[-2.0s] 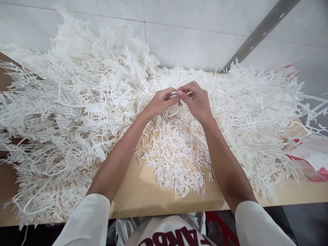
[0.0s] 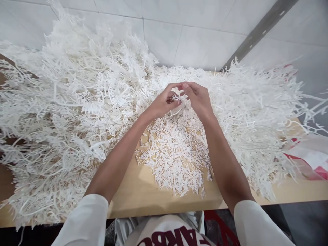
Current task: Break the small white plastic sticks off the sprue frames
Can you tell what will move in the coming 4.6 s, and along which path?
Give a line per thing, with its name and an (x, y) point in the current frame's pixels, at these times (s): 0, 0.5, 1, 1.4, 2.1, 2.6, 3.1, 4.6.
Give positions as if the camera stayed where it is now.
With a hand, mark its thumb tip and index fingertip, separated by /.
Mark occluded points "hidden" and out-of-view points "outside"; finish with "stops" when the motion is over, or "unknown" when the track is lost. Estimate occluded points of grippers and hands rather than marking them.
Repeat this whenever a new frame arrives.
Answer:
small white plastic sprue with sticks: (180, 97) (186, 96) (180, 94) (181, 93) (184, 94) (194, 97) (185, 97) (176, 101)
left hand: (182, 102)/(183, 88) (186, 101)/(177, 89) (179, 90)/(177, 91) (187, 96)/(179, 94) (183, 97)/(179, 100) (187, 106)/(188, 111) (178, 91)/(181, 88) (171, 97)/(173, 102)
right hand: (184, 83)/(179, 87) (187, 83)/(187, 86) (183, 85)/(181, 86) (181, 86)/(180, 94) (185, 87)/(190, 85) (197, 85)/(203, 85) (188, 84)/(191, 84) (174, 99)/(178, 108)

